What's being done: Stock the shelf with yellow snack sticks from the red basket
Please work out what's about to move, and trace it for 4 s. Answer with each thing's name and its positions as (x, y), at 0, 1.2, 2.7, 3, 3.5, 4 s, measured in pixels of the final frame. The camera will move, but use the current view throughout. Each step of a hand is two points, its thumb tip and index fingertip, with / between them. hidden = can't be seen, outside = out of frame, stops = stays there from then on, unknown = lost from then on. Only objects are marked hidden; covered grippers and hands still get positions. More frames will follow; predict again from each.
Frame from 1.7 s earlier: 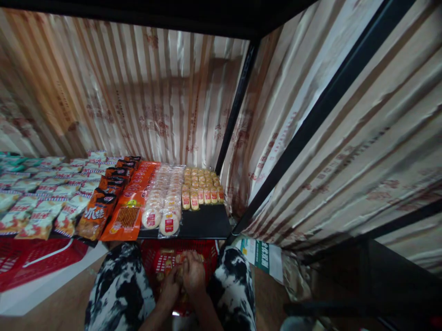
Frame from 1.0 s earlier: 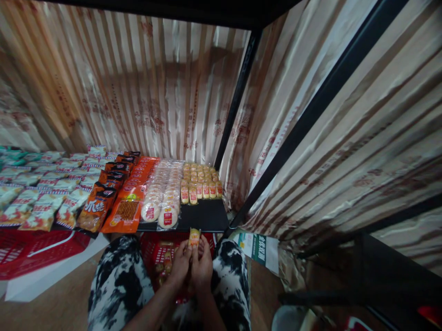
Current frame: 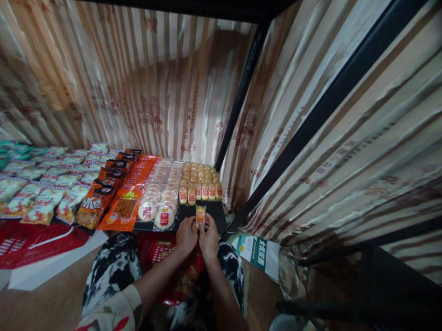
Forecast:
yellow snack packet with red label: (200, 216) (203, 198) (199, 195) stops
left hand: (193, 224)/(197, 219) (193, 215)/(199, 203) (193, 213)/(199, 205) (193, 212)/(199, 204) (196, 215)/(201, 210) (196, 239)/(196, 224)
right hand: (202, 222)/(205, 214) (205, 203)/(208, 197) (202, 200)/(201, 203) (202, 200)/(201, 204) (203, 203)/(202, 205) (197, 221)/(194, 220)

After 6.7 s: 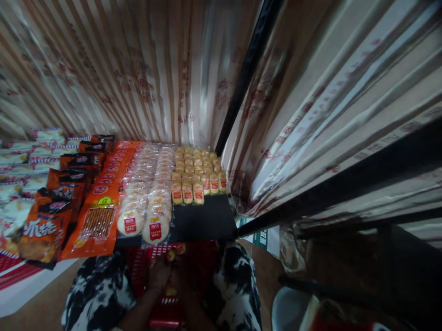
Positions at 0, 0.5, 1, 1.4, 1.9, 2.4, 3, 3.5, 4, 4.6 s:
yellow snack packet with red label: (171, 257) (174, 270) (179, 280) (181, 286) (186, 286) (188, 286) (192, 273) (195, 258) (199, 251) (207, 235)

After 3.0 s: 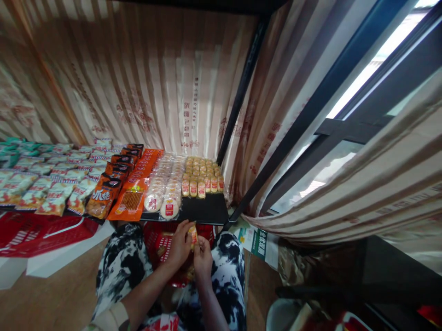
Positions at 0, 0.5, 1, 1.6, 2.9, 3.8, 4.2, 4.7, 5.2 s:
yellow snack packet with red label: (193, 237) (196, 229) (200, 226) (205, 216) (212, 194) (210, 191) stops
left hand: (189, 234)/(194, 224) (193, 228)/(193, 217) (196, 224)/(196, 214) (201, 212)/(200, 203) (202, 206)/(208, 196) (201, 207)/(207, 196) (202, 206)/(206, 196) (202, 207)/(208, 198) (202, 220)/(204, 208)
right hand: (196, 241)/(196, 239) (196, 239)/(199, 231) (198, 234)/(201, 227) (204, 220)/(207, 215) (212, 196)/(216, 193) (211, 195)/(214, 190) (211, 195)/(212, 191) (211, 196)/(213, 192) (207, 207)/(206, 201)

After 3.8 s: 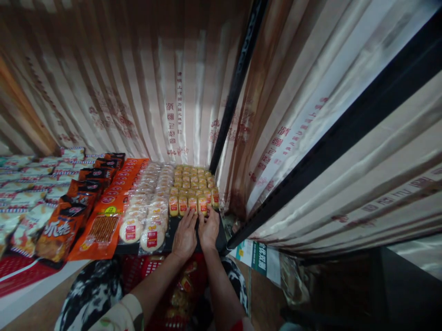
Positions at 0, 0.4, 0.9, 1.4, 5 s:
left hand: (192, 230)/(198, 214) (193, 229)/(198, 214) (193, 231)/(200, 218) (193, 249)/(195, 232) unknown
right hand: (204, 213)/(206, 207) (203, 213)/(205, 207) (203, 215)/(205, 209) (198, 231)/(198, 223) unknown

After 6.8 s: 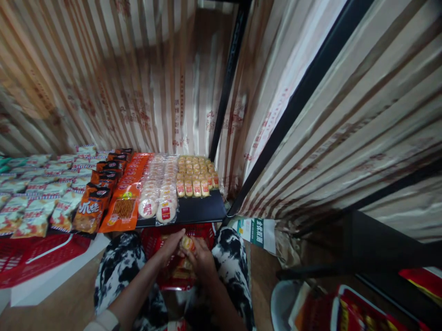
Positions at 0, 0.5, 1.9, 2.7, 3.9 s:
yellow snack packet with red label: (188, 245) (206, 218) (216, 190) (215, 186) (214, 185)
left hand: (187, 229)/(189, 242) (201, 216)/(200, 222) (203, 203)/(209, 191) stops
right hand: (187, 250)/(188, 237) (204, 225)/(209, 217) (216, 194)/(220, 188) (215, 190)/(216, 187) (213, 192)/(216, 185)

